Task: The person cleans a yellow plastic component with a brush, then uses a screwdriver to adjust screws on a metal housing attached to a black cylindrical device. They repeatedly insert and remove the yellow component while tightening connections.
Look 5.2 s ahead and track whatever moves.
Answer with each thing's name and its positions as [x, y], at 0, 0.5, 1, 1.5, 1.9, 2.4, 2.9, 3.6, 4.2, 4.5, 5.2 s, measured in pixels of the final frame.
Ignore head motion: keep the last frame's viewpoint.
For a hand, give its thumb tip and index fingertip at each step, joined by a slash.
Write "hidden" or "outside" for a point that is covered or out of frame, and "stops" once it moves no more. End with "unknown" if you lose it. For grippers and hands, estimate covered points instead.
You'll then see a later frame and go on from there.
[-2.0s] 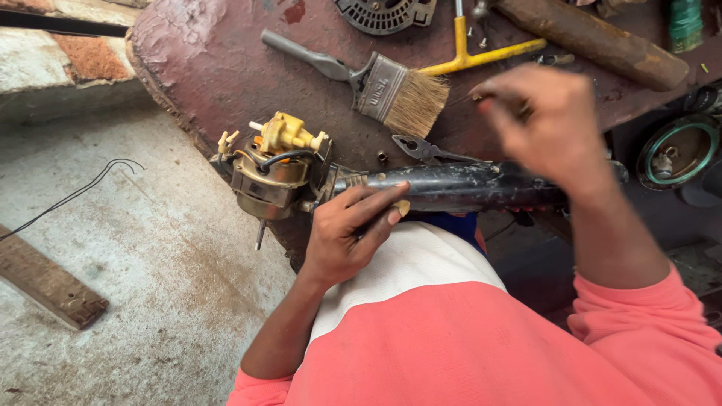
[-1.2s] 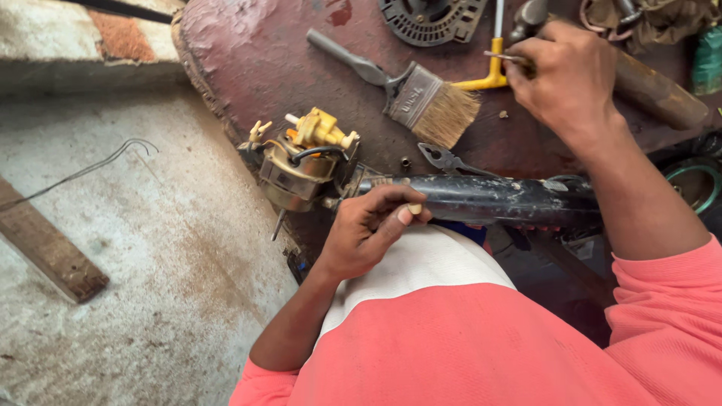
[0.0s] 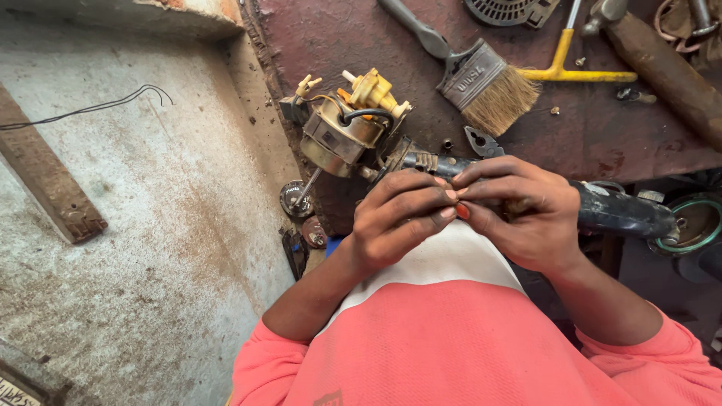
fan motor with yellow gearbox and black column: [350, 129] [350, 129] [335, 126] [352, 133] [355, 127] [352, 129] [352, 131] [349, 134] [344, 122] [349, 117] [350, 119]
small screwdriver with amber handle: [517, 206] [507, 199] [438, 137] [438, 133] [434, 140] [437, 131] [431, 137] [434, 128] [437, 134] [432, 134] [412, 147]
small cream plastic cable clip: [448, 203] [430, 191] [382, 141] [389, 137] [386, 138] [383, 146] [384, 151] [381, 148] [383, 143] hidden hidden
small silver screw: [456, 200] [441, 186] [392, 137] [393, 131] [389, 135] [386, 144] [388, 149] hidden hidden hidden hidden
left hand: [455, 217]/[450, 208] [426, 204]/[414, 185] [386, 148]/[371, 118] [384, 144]/[374, 125] [387, 150]/[375, 135] [383, 161]/[371, 144] [381, 163]/[374, 148] [362, 113]/[353, 83] [367, 106]/[387, 90] [373, 126]/[387, 97] [373, 124]/[386, 86]
right hand: [462, 208]/[464, 192] [447, 188]/[459, 181] [402, 142]/[402, 132] [401, 133]/[403, 123] [398, 142]/[400, 127] [398, 148]/[396, 127] [400, 149]/[392, 133] [396, 145]/[392, 132] [398, 146]/[394, 133] [399, 140]/[391, 123] [382, 153]/[389, 120]

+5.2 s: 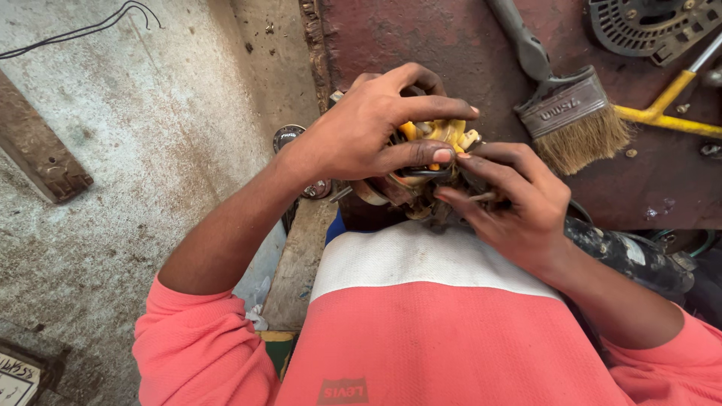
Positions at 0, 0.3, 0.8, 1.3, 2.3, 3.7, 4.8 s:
fan motor with yellow gearbox and black column: [426, 158] [427, 155] [428, 146] [436, 145] [431, 153] [430, 148] [429, 147]
small screwdriver with amber handle: [487, 197] [489, 190] [489, 197] [491, 194] [500, 191] [498, 180] [493, 175]
left hand: [446, 160]/[470, 113] [449, 157]/[457, 95] [447, 158]/[456, 105] [450, 151]/[457, 96] [451, 198]/[421, 118] [457, 136]/[462, 87] [453, 138]/[455, 80]
right hand: [447, 192]/[467, 159] [449, 180]/[456, 157] [446, 179]/[452, 166] [451, 185]/[450, 165] [458, 191]/[453, 163] [453, 168]/[455, 152] [454, 164]/[452, 150]

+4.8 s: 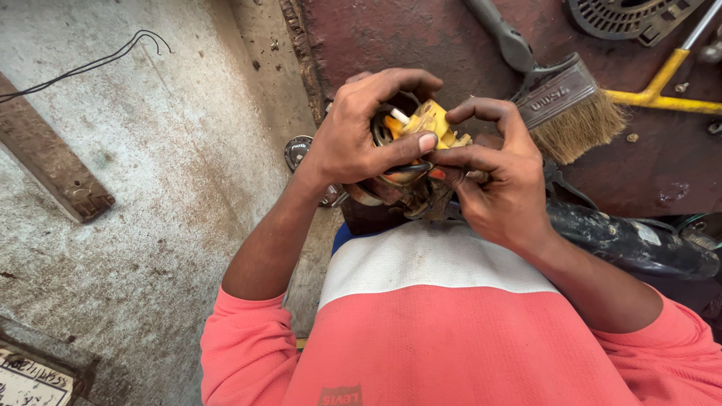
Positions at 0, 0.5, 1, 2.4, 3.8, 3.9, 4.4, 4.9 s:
fan motor with yellow gearbox and black column: [413, 152] [411, 152] [403, 158] [408, 155] [403, 162] [400, 168] [395, 174] [387, 173]
small screwdriver with amber handle: [478, 176] [467, 180] [474, 181] [476, 182] [490, 148] [488, 139] [447, 155] [446, 155]
small cream plastic cable clip: hidden hidden hidden [425, 173] [414, 182] [411, 190] [410, 204] hidden
left hand: [433, 142]/[433, 86] [428, 142]/[433, 87] [342, 113]/[347, 85] [413, 179]/[403, 162] [395, 189]/[386, 175] [393, 196]/[384, 179] [398, 218]/[383, 195] [375, 213]/[315, 173]
right hand: [440, 167]/[436, 153] [439, 170]/[431, 160] [434, 182]/[430, 168] [434, 181]/[428, 158] [446, 165]/[431, 130] [441, 170]/[431, 114] [422, 191]/[400, 141] [419, 194]/[397, 136]

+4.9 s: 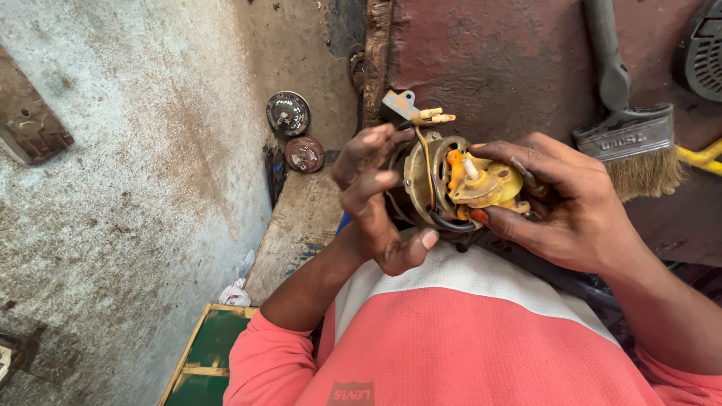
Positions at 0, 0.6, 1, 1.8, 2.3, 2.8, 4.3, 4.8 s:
small screwdriver with amber handle: [532, 184] [533, 185] [531, 184] [527, 183] [525, 191] [525, 219] [546, 213] [541, 211]
left hand: [436, 230]/[389, 177] [486, 233]/[450, 150] [481, 233]/[447, 148] [476, 226]/[433, 140] [477, 223]/[453, 157] [478, 222]/[457, 160] stops
right hand: [484, 215]/[480, 148] [481, 213]/[482, 151] [480, 217]/[481, 153] [482, 217]/[482, 149] [485, 219]/[481, 133] [551, 236]/[543, 205] [561, 257]/[520, 210] [550, 253]/[519, 206]

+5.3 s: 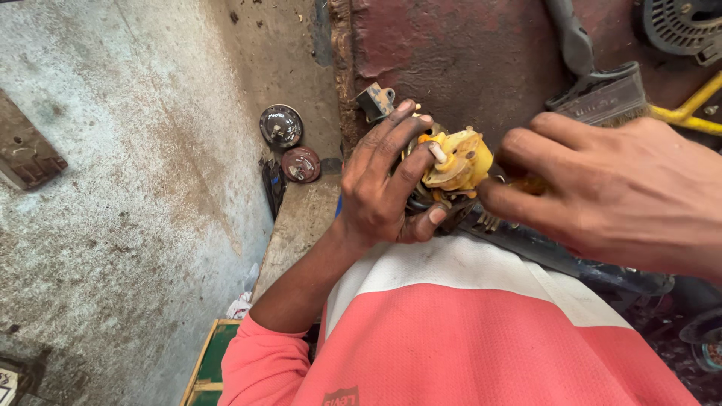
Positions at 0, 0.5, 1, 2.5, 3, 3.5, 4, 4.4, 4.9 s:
fan motor with yellow gearbox and black column: [440, 169] [446, 176] [434, 169] [451, 146] [390, 161] [404, 174] [400, 173] stops
small screwdriver with amber handle: [519, 183] [525, 195] hidden hidden [526, 206] [496, 180] [472, 175] [470, 173] [459, 184]
left hand: [445, 201]/[430, 144] [441, 203]/[434, 147] [434, 207]/[421, 143] [416, 211]/[428, 161] [370, 186]/[372, 128] [391, 198]/[381, 131] stops
right hand: [530, 216]/[486, 187] [548, 231]/[515, 193] [460, 242]/[439, 227] [421, 217]/[419, 199] [568, 220]/[561, 197] [531, 217]/[481, 187] [502, 207]/[460, 183] [510, 206]/[463, 180] [502, 211]/[456, 181]

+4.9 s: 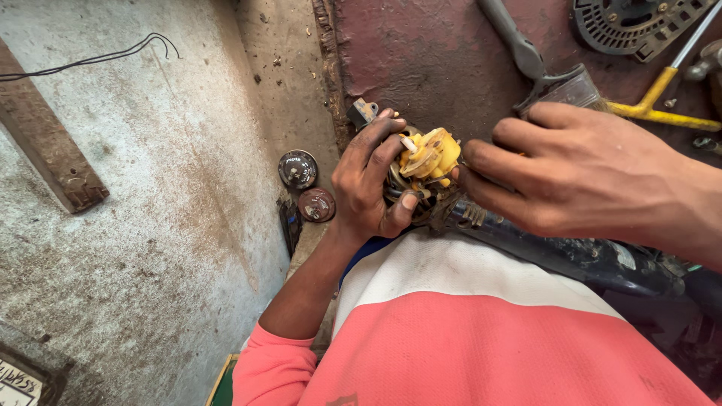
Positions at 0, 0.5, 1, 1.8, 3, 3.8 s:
small screwdriver with amber handle: [472, 170] [466, 174] [470, 170] hidden [647, 142] [463, 141]
left hand: [412, 187]/[401, 136] [414, 188]/[404, 137] [415, 189]/[405, 137] [417, 188]/[405, 137] [419, 187]/[400, 134] [416, 198]/[394, 149]
right hand: [513, 191]/[469, 168] [492, 194]/[468, 173] [489, 188]/[484, 170] [489, 174]/[488, 159] [626, 138]/[643, 135] [440, 163]/[428, 160]

